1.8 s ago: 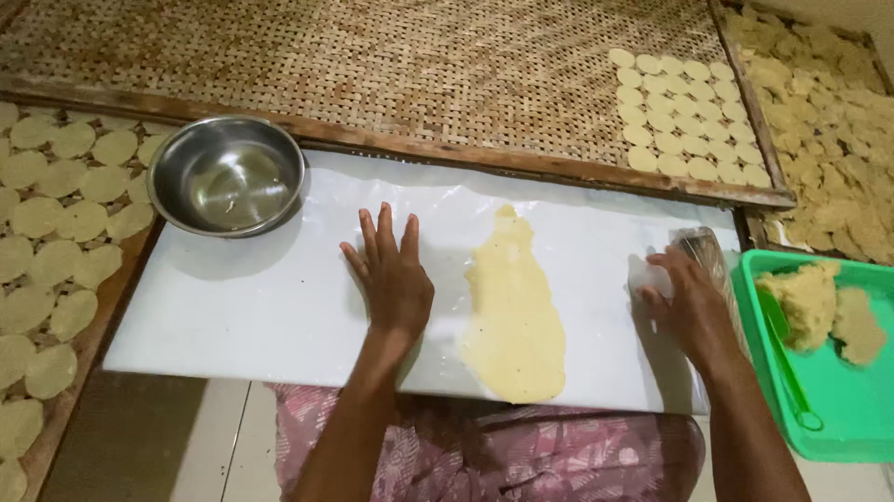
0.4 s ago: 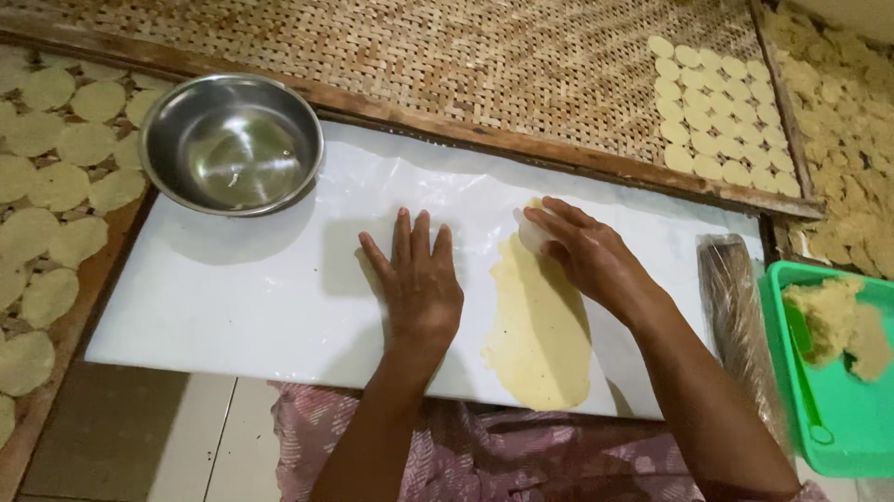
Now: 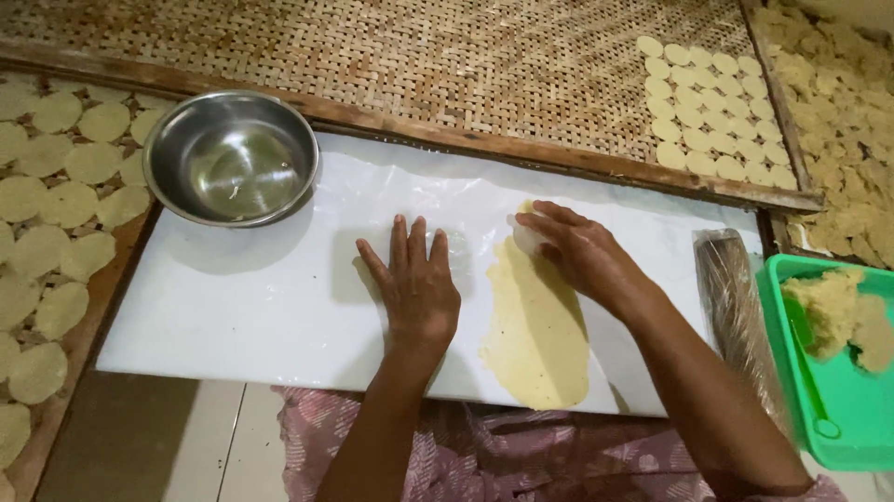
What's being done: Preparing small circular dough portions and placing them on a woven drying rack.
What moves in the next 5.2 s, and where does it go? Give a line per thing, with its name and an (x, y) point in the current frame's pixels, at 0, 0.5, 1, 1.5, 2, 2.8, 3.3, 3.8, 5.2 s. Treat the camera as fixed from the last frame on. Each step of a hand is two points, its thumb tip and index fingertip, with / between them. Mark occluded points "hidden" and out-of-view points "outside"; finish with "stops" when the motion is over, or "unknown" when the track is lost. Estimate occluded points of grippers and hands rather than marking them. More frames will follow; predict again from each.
small translucent plastic cup (dough cutter): (528, 233) (531, 236) (530, 232) (575, 212) (533, 227) (533, 229) (617, 206) (526, 262) (517, 266)
right hand: (543, 252)/(522, 215) (540, 252)/(520, 217) (543, 250)/(522, 213) (583, 229)/(579, 187) (543, 249)/(524, 205) (542, 247)/(529, 206) (626, 221)/(629, 176) (536, 286)/(523, 238) (526, 284)/(508, 243)

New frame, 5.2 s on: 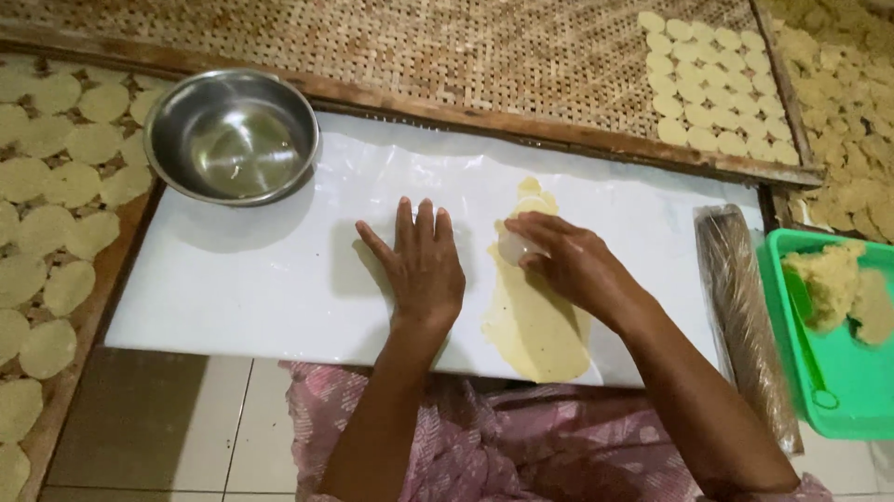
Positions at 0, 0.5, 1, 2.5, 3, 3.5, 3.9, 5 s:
small translucent plastic cup (dough cutter): (517, 244) (529, 234) (656, 231) (510, 286) (511, 284) (513, 288) (584, 269) (515, 335)
right hand: (526, 261)/(508, 221) (543, 249)/(530, 209) (667, 245)/(675, 201) (517, 315)/(506, 264) (520, 311)/(504, 264) (522, 313)/(508, 266) (586, 295)/(587, 241) (521, 366)/(509, 310)

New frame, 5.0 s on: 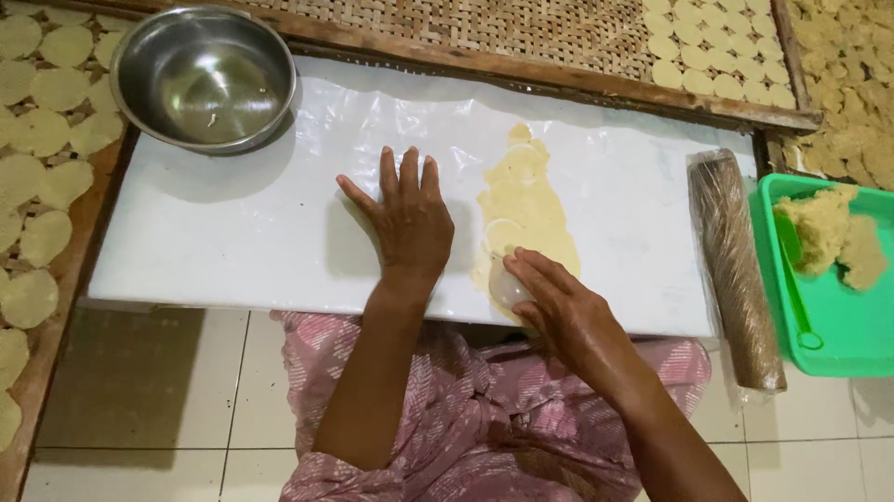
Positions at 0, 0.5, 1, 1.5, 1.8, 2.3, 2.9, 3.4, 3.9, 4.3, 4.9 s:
small translucent plastic cup (dough cutter): (510, 283) (511, 281) (512, 280) (634, 264) (568, 301) (556, 299) (554, 298) (556, 299) (562, 299) (560, 300) (566, 303)
left hand: (426, 194)/(426, 165) (424, 201)/(428, 165) (428, 197)/(428, 165) (423, 193)/(426, 165) (422, 196)/(425, 165) (420, 199)/(423, 165) (421, 199)/(424, 164) (424, 199)/(426, 166) (448, 238)/(442, 187) (448, 236)/(439, 189) (449, 236)/(435, 194)
right hand: (515, 313)/(504, 258) (515, 310)/(503, 258) (517, 302)/(505, 259) (635, 289)/(645, 232) (573, 325)/(567, 273) (560, 326)/(554, 274) (557, 322)/(547, 272) (560, 325)/(548, 272) (565, 329)/(549, 275) (564, 331)/(540, 282) (563, 323)/(551, 276)

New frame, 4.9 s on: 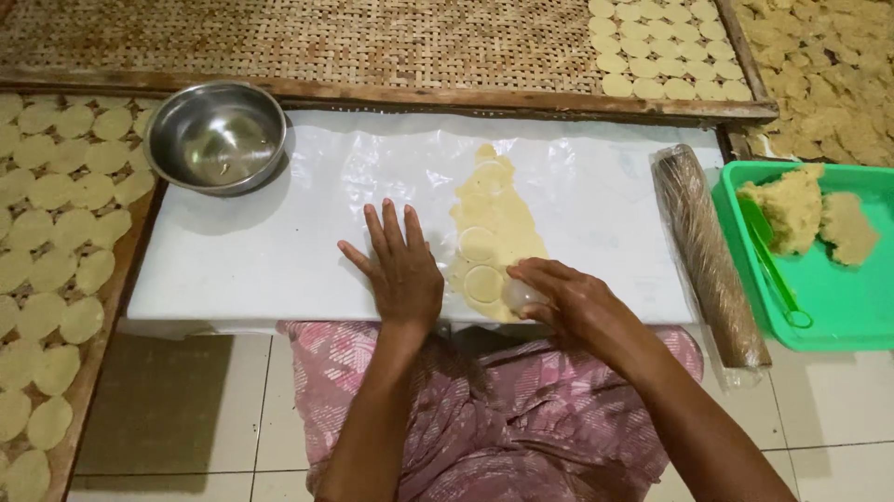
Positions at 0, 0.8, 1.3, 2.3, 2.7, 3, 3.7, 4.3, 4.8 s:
small translucent plastic cup (dough cutter): (524, 291) (554, 246) (509, 255) (505, 255) (505, 257) (506, 254) (516, 254) (571, 208) (505, 222)
right hand: (524, 310)/(508, 268) (558, 265)/(553, 216) (518, 274)/(503, 230) (518, 274)/(499, 231) (519, 276)/(498, 233) (520, 273)/(500, 234) (525, 269)/(506, 226) (572, 227)/(571, 180) (513, 239)/(499, 197)

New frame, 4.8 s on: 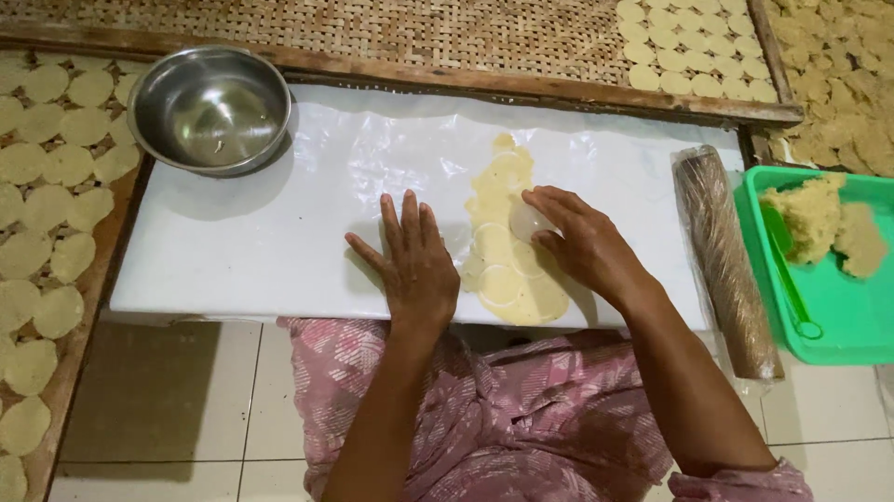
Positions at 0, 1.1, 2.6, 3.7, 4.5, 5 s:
small translucent plastic cup (dough cutter): (529, 220) (524, 217) hidden (656, 201) stops
right hand: (536, 238)/(525, 193) (537, 237)/(521, 195) (620, 193)/(599, 160) (581, 193)/(546, 172) (565, 207)/(556, 194) (546, 194)/(537, 176)

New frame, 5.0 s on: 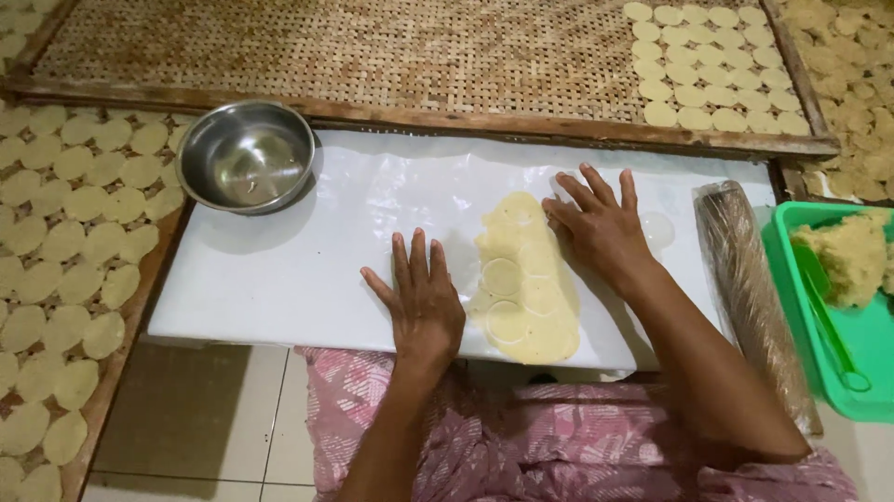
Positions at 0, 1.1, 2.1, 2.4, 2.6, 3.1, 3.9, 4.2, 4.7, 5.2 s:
right hand: (557, 223)/(548, 205) (577, 210)/(567, 202) (552, 215)/(547, 209) (565, 210)/(567, 203) (557, 212)/(551, 204) (554, 202)/(555, 202) (548, 227)/(543, 225) (538, 236)/(542, 230) (537, 230)/(536, 214) (547, 225)/(546, 222)

